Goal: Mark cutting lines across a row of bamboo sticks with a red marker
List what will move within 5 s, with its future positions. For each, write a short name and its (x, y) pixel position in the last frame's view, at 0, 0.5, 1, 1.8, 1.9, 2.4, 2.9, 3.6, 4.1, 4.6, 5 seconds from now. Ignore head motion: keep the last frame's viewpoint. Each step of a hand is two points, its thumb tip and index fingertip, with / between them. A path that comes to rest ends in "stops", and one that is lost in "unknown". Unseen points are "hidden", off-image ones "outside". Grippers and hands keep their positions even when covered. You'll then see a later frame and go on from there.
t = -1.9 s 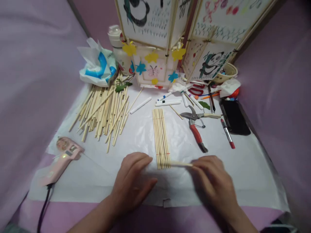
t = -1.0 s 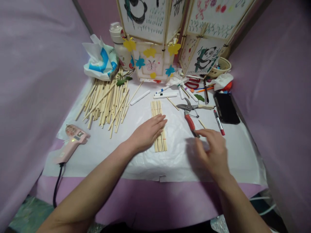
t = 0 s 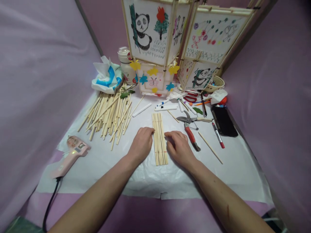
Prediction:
left hand: (151, 135)/(155, 133) (150, 135)/(155, 133) (150, 134)/(154, 133) (149, 135)/(154, 134) (149, 135)/(154, 134) (159, 143)/(160, 129) (167, 171)/(172, 139) (167, 167)/(171, 137) (168, 167)/(172, 136) (170, 161)/(171, 139) (171, 160)/(172, 139)
right hand: (171, 143)/(164, 137) (170, 142)/(165, 137) (171, 142)/(165, 137) (170, 142)/(165, 137) (171, 142)/(164, 137) (173, 141)/(168, 136) (182, 136)/(179, 133) (180, 138)/(177, 135) (180, 137)/(176, 135) (182, 137)/(177, 136) (181, 139)/(176, 138)

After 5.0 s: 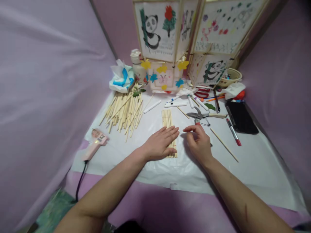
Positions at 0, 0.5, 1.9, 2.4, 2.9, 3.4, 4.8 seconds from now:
left hand: (179, 153)/(181, 133) (168, 135)/(171, 129) (147, 143)/(152, 137) (152, 144)/(157, 141) (145, 131)/(148, 130) (121, 112)/(118, 111) (132, 98)/(137, 99)
right hand: (190, 133)/(185, 132) (183, 136)/(179, 134) (181, 140)/(178, 139) (182, 142)/(179, 141) (182, 143)/(178, 142) (181, 144)/(178, 144) (186, 108)/(181, 116)

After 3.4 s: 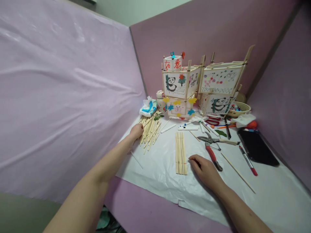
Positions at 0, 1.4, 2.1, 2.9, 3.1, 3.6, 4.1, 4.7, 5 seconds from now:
green leafy twig: (157, 116) (157, 116) (157, 116) (165, 115) (172, 138) (174, 139) (172, 138) (144, 87) hidden
bunch of bamboo sticks: hidden (196, 136) (194, 136) (188, 140) (188, 138) (189, 138) (200, 133) (193, 133) (190, 133)
single bamboo stick: hidden hidden hidden (157, 104) (165, 118) (185, 126) (199, 131) hidden hidden
left hand: (145, 130)/(143, 129) (155, 120)/(158, 121) (157, 120)/(157, 121) (154, 96)/(154, 96) (164, 107)/(163, 108) (177, 119)/(177, 121) (172, 150)/(171, 152) (147, 104)/(145, 106) (151, 108)/(150, 108)
right hand: (192, 161)/(189, 162) (195, 129)/(191, 136) (191, 130)/(189, 137) (186, 130)/(183, 135) (184, 129)/(180, 134) (184, 130)/(183, 134) (193, 125)/(193, 129) (187, 129)/(189, 132) (187, 128)/(187, 132)

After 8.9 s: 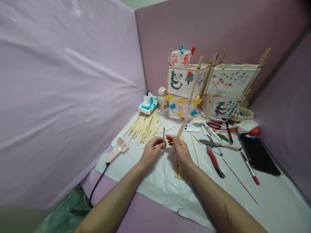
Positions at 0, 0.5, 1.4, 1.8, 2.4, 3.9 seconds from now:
bunch of bamboo sticks: (178, 138) (171, 140) stops
short bamboo stick: (164, 138) (167, 147) stops
left hand: (165, 144)/(165, 143) (167, 149)/(170, 148) (168, 154)/(170, 155) stops
right hand: (173, 137)/(166, 137) (163, 145)/(160, 141) (163, 146)/(159, 143) (166, 143)/(163, 141) (165, 145)/(161, 144) (165, 144)/(163, 148)

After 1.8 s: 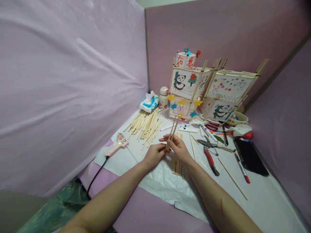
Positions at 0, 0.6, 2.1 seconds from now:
right hand: (167, 139)/(164, 138) (166, 141)/(162, 140) (166, 140)/(163, 144)

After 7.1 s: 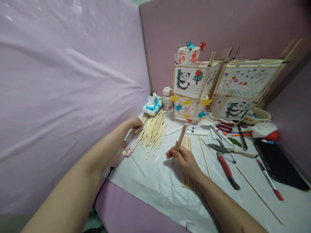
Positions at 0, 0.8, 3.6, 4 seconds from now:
single bamboo stick: (138, 128) (162, 133) hidden hidden
single bamboo stick: hidden hidden (136, 131) (149, 140)
left hand: (146, 123)/(144, 123) (166, 142)/(165, 141) (143, 126)/(142, 129) (152, 138)/(151, 139)

